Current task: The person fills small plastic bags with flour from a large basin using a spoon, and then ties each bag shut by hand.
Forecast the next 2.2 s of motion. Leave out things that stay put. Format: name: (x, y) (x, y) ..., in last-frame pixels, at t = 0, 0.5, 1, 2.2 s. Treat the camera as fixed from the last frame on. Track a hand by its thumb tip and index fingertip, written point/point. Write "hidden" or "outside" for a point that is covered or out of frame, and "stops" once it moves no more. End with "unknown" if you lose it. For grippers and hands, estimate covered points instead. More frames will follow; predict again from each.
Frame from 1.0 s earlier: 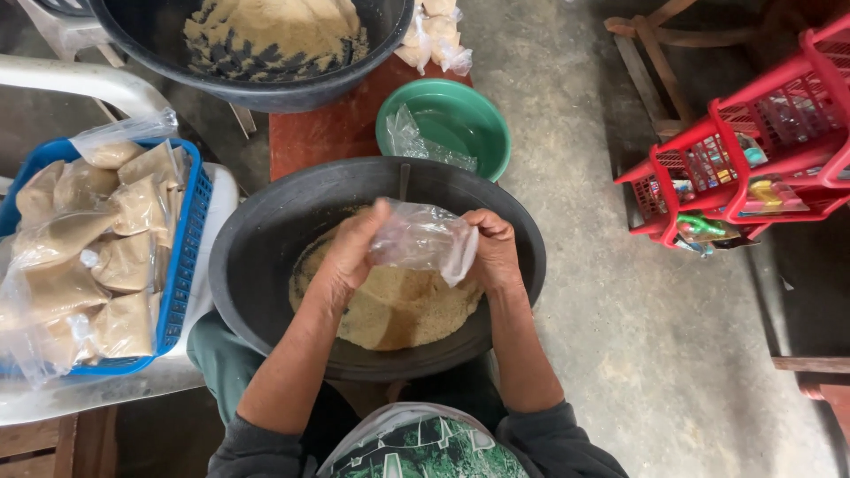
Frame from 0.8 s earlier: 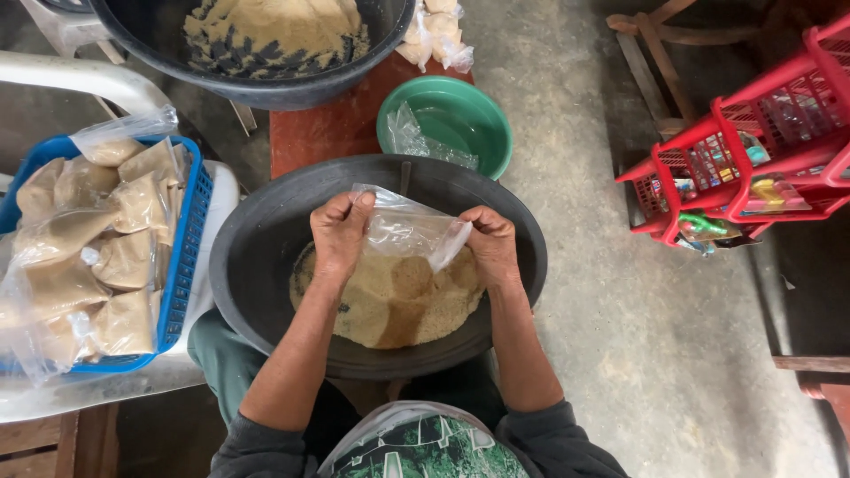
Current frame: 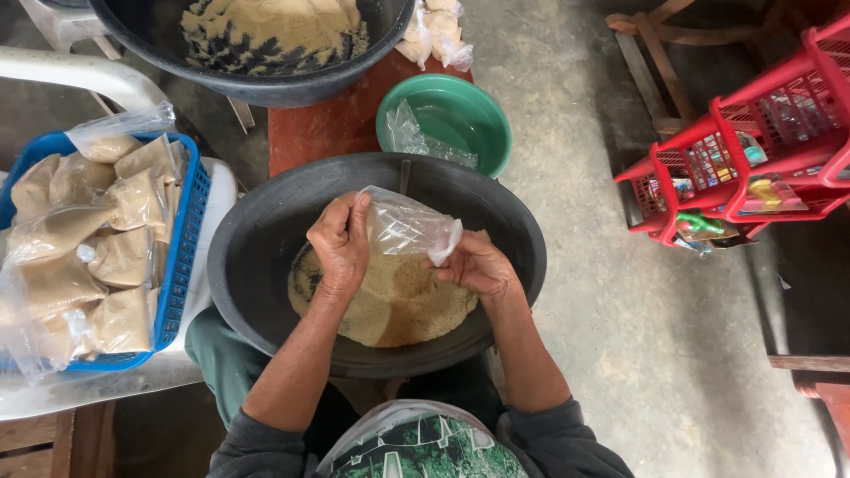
small clear plastic bag: (409, 227) (428, 224) (417, 223) (420, 226)
left hand: (367, 200)/(365, 200) (390, 210)/(386, 212) (366, 192)/(336, 173) (401, 240)/(411, 246)
right hand: (447, 235)/(436, 235) (449, 235)/(447, 230) (459, 214)/(457, 217) (435, 213)/(417, 207)

